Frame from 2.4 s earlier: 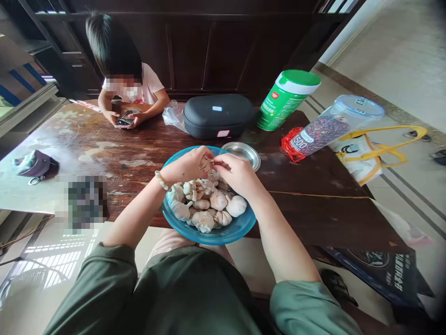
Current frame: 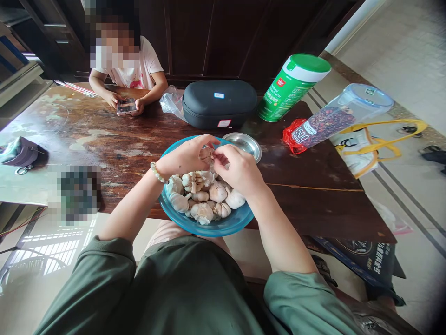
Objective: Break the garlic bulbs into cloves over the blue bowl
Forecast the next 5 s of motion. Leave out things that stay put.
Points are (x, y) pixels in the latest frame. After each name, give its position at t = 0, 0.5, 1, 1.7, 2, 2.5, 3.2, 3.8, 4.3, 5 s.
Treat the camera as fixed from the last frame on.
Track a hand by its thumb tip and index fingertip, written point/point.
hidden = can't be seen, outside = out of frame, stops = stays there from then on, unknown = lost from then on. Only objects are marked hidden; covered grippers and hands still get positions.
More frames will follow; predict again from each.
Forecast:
left hand: (207, 166)/(220, 146) (205, 165)/(218, 147) (213, 164)/(215, 145) (217, 169)/(216, 151) (216, 166)/(215, 150) (215, 167)/(216, 150) (219, 170)/(218, 153) (216, 168)/(215, 148) (213, 168)/(212, 146) (212, 162)/(214, 142)
right hand: (218, 158)/(213, 159) (221, 155)/(215, 155) (220, 153)/(215, 156) (226, 153)/(222, 160) (222, 154)/(213, 154) (218, 154)/(214, 158) (222, 157)/(219, 161) (226, 154)/(222, 155) (214, 155)/(214, 153) (224, 153)/(219, 157)

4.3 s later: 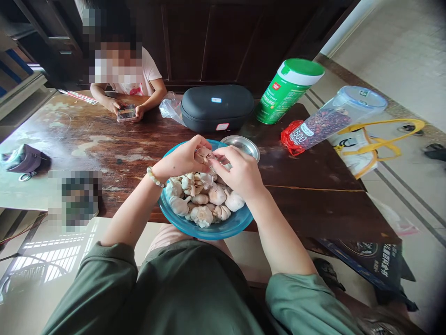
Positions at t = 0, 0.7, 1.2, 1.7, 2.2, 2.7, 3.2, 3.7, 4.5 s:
right hand: (212, 159)/(212, 157) (221, 157)/(217, 161) (216, 157)/(210, 158) (218, 159)/(212, 162) (217, 161)/(213, 164) (222, 160)/(218, 168) (224, 157)/(218, 161) (218, 155)/(216, 157) (227, 151)/(226, 157)

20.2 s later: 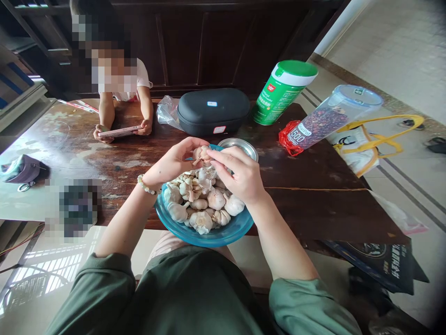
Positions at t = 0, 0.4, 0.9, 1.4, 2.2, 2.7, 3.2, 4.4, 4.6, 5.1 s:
partly peeled garlic bulb: (202, 154) (203, 156) (208, 162) (207, 164) (203, 152) (202, 150) (195, 152) (197, 158) stops
left hand: (209, 165)/(209, 147) (207, 166)/(209, 147) (210, 173)/(214, 157) (209, 177)/(213, 158) (205, 165)/(206, 144) (199, 153)/(205, 138) (201, 167)/(205, 142) (207, 172)/(203, 151) (206, 171)/(201, 150) (216, 167)/(206, 152)
right hand: (216, 161)/(204, 153) (218, 161)/(213, 165) (207, 170)/(208, 158) (212, 171)/(209, 153) (220, 157)/(213, 149) (227, 158)/(227, 144) (270, 161)/(342, 128) (212, 157)/(207, 160) (211, 157)/(207, 158) (208, 162)/(211, 167)

